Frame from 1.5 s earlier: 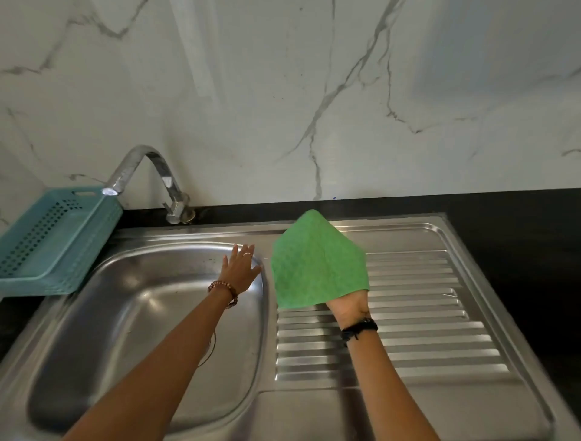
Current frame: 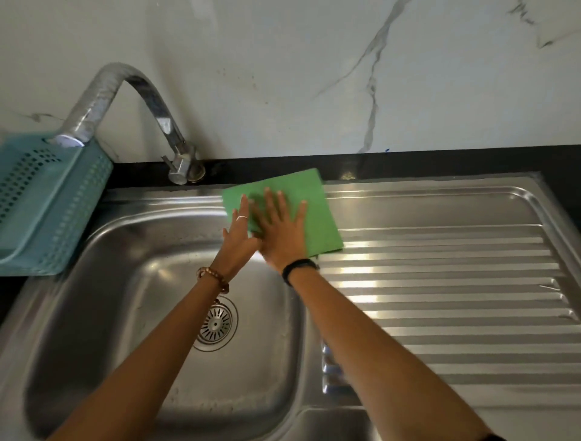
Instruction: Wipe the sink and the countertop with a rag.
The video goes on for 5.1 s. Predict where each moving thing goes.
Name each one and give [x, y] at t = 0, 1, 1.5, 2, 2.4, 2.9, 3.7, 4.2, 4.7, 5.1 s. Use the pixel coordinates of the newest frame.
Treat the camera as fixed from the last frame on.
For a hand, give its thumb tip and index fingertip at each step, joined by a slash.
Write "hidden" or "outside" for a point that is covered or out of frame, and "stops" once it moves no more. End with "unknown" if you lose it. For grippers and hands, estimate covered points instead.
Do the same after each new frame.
green cleaning rag: [285, 214] [356, 219] [509, 210] [537, 256] [526, 231] [533, 248] [336, 250] [447, 255] [545, 271] [504, 270]
left hand: [258, 242]/[242, 193] [342, 272]/[303, 213] [484, 280]/[418, 219] [473, 297]/[441, 234] [470, 296]/[440, 234] [394, 302]/[348, 258] [366, 329]/[293, 277] [466, 332]/[435, 280] [465, 341]/[451, 296] [363, 361]/[313, 310]
right hand: [252, 234]/[254, 197] [326, 227]/[324, 203] [494, 218]/[488, 193] [508, 257]/[510, 228] [498, 227]/[503, 200] [502, 238]/[516, 213] [312, 271]/[302, 239] [425, 267]/[416, 235] [537, 275]/[538, 250] [469, 267]/[483, 240]

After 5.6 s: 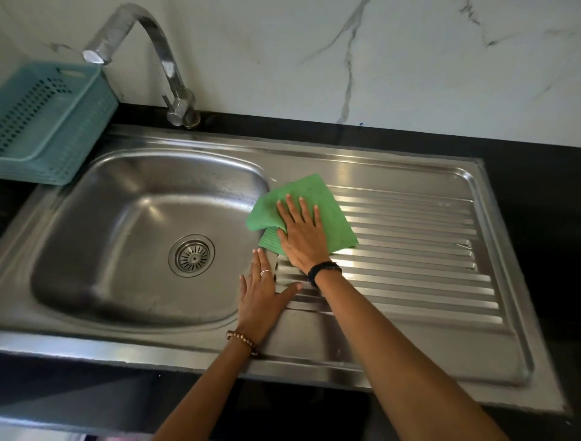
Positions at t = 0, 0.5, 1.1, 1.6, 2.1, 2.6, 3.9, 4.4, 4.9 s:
green cleaning rag: [302, 216] [407, 236] [468, 272] [347, 240] [307, 247] [462, 266] [379, 283] [477, 316] [305, 282]
left hand: [300, 280]/[257, 245] [368, 308]/[350, 264] [360, 307]/[341, 264] [319, 303]/[268, 252] [320, 312]/[274, 255] [403, 336]/[391, 285] [362, 343]/[336, 291] [360, 345]/[338, 298] [278, 336]/[247, 298]
right hand: [278, 227]/[281, 199] [387, 243]/[389, 217] [450, 270]/[465, 245] [320, 240]/[334, 214] [290, 261]/[289, 231] [448, 270]/[457, 244] [364, 296]/[364, 262] [452, 319]/[470, 290] [280, 304]/[285, 266]

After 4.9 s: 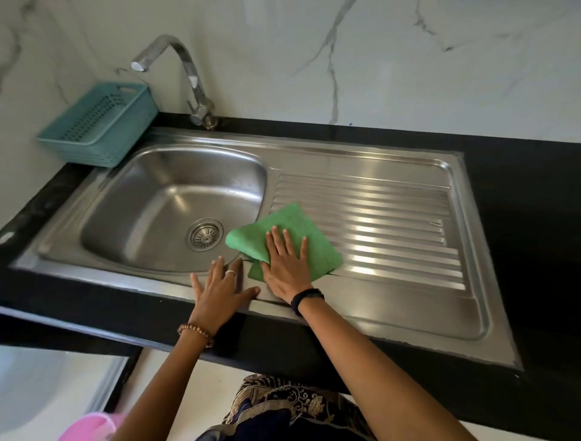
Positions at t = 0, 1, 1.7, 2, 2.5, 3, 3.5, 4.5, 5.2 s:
green cleaning rag: [285, 244] [438, 292] [280, 251] [297, 269] [436, 299] [379, 310] [215, 277] [105, 274] [68, 266]
left hand: [257, 284]/[237, 255] [364, 316]/[370, 293] [274, 303]/[234, 252] [290, 310]/[249, 253] [370, 331]/[342, 263] [283, 310]/[262, 267] [161, 285]/[163, 267] [86, 262]/[98, 249] [57, 232]/[62, 216]
right hand: [262, 259]/[269, 230] [423, 303]/[428, 273] [259, 269]/[255, 243] [280, 294]/[265, 272] [438, 316]/[420, 288] [369, 335]/[347, 310] [209, 297]/[189, 280] [118, 276]/[101, 262] [86, 269]/[65, 255]

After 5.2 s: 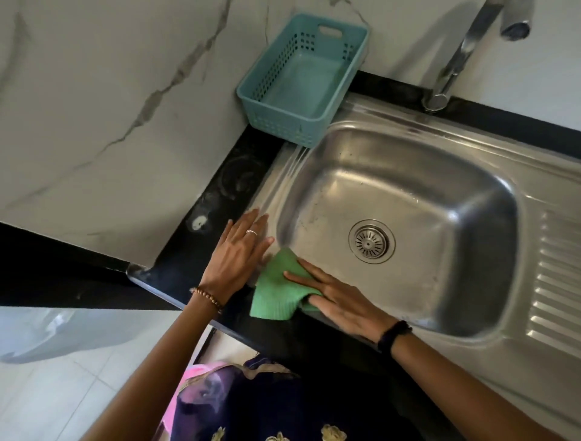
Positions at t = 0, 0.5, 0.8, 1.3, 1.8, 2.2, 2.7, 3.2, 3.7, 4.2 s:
green cleaning rag: [285, 286] [286, 175] [312, 168] [314, 187] [328, 272] [329, 269] [326, 269] [370, 290] [459, 305] [434, 310]
left hand: [270, 237]/[266, 211] [289, 201]/[286, 172] [300, 191]/[292, 161] [287, 202]/[296, 170] [286, 238]/[300, 218] [285, 244]/[300, 223] [324, 277]/[323, 251] [385, 314]/[374, 264] [423, 326]/[400, 312] [468, 338]/[436, 335]
right hand: [305, 295]/[282, 271] [277, 189]/[297, 179] [309, 155]/[291, 161] [307, 179]/[285, 183] [326, 273]/[330, 277] [329, 278]/[343, 287] [319, 269]/[327, 280] [381, 302]/[381, 304] [448, 313]/[445, 313] [443, 320]/[439, 314]

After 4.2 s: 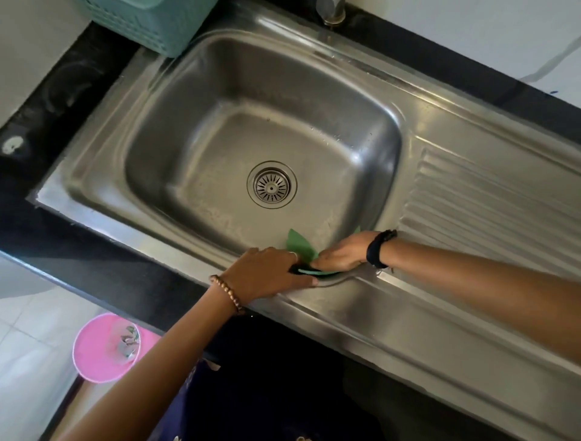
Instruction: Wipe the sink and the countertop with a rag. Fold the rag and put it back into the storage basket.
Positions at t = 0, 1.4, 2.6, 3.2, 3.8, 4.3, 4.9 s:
green cleaning rag: [307, 254] [339, 109] [223, 90] [228, 142] [288, 126] [243, 110] [219, 114]
left hand: [319, 280]/[295, 277] [366, 170]/[364, 144] [204, 122]/[212, 101] [168, 90]/[181, 80] [207, 84]/[285, 104] [181, 34]/[231, 66] [207, 40]/[252, 78]
right hand: [307, 264]/[316, 259] [354, 126]/[337, 120] [230, 96]/[204, 91] [243, 133]/[218, 128] [379, 103]/[304, 98] [340, 102]/[284, 85] [222, 69]/[214, 63]

